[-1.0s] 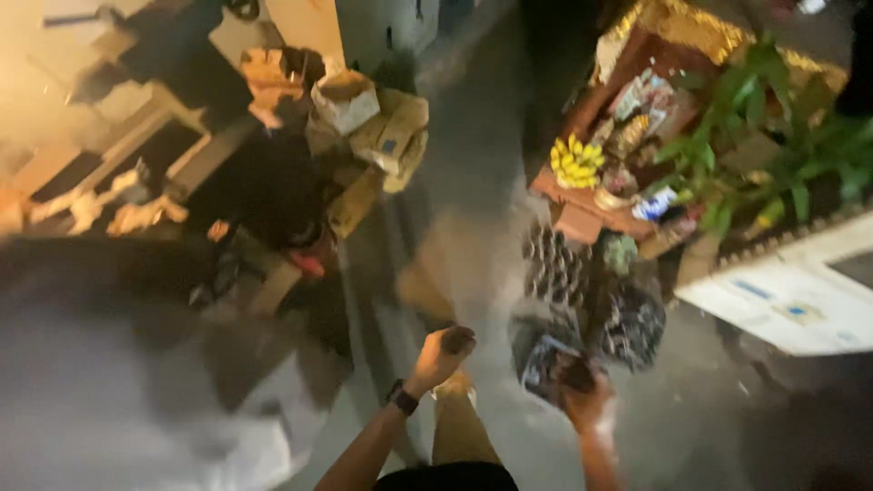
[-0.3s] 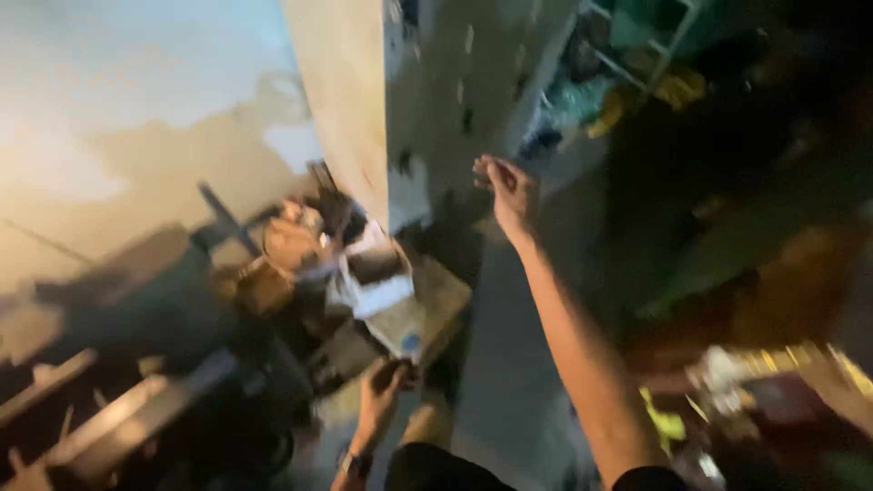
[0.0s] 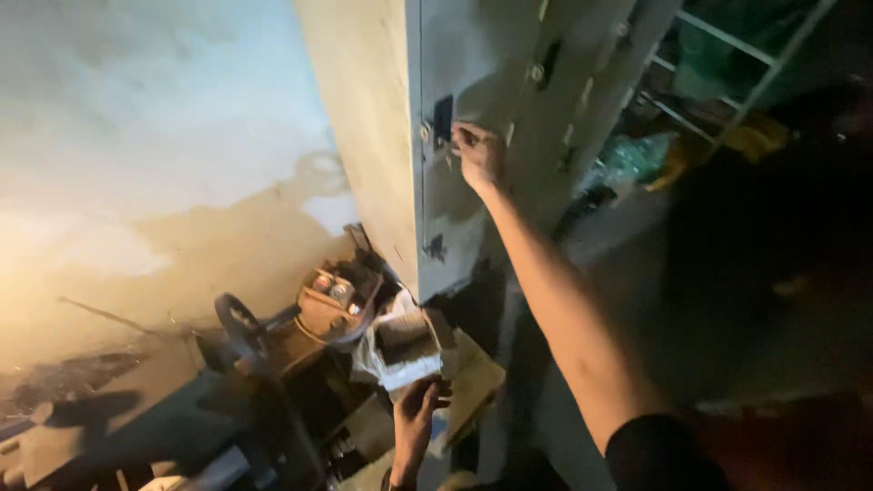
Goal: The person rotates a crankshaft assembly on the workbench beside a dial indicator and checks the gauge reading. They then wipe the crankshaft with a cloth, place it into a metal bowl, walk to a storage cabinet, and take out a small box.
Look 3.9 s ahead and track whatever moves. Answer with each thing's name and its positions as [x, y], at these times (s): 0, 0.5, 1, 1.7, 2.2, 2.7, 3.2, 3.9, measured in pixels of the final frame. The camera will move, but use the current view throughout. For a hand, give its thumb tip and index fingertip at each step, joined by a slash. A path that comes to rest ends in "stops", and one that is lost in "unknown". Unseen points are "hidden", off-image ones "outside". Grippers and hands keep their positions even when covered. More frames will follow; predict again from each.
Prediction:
gray metal locker door: [471, 75] [523, 124] [573, 62] [598, 28] stops
small blue box with white ring logo: hidden [454, 73] [454, 73] [454, 73] [459, 77] [464, 83] [470, 88] [507, 149]
left hand: [434, 387]/[441, 378] [468, 306]/[469, 302] [546, 212]/[540, 209] [462, 136]/[458, 134] [416, 93]/[405, 88] [437, 113]/[425, 103] [478, 136]/[439, 94] [497, 169]/[457, 173]
right hand: [455, 132]/[453, 124] [527, 186]/[524, 170] [643, 95]/[634, 99] [545, 155]/[539, 149] [526, 156]/[520, 150] [533, 160]/[519, 150] [513, 120]/[478, 137] [520, 168]/[503, 160]

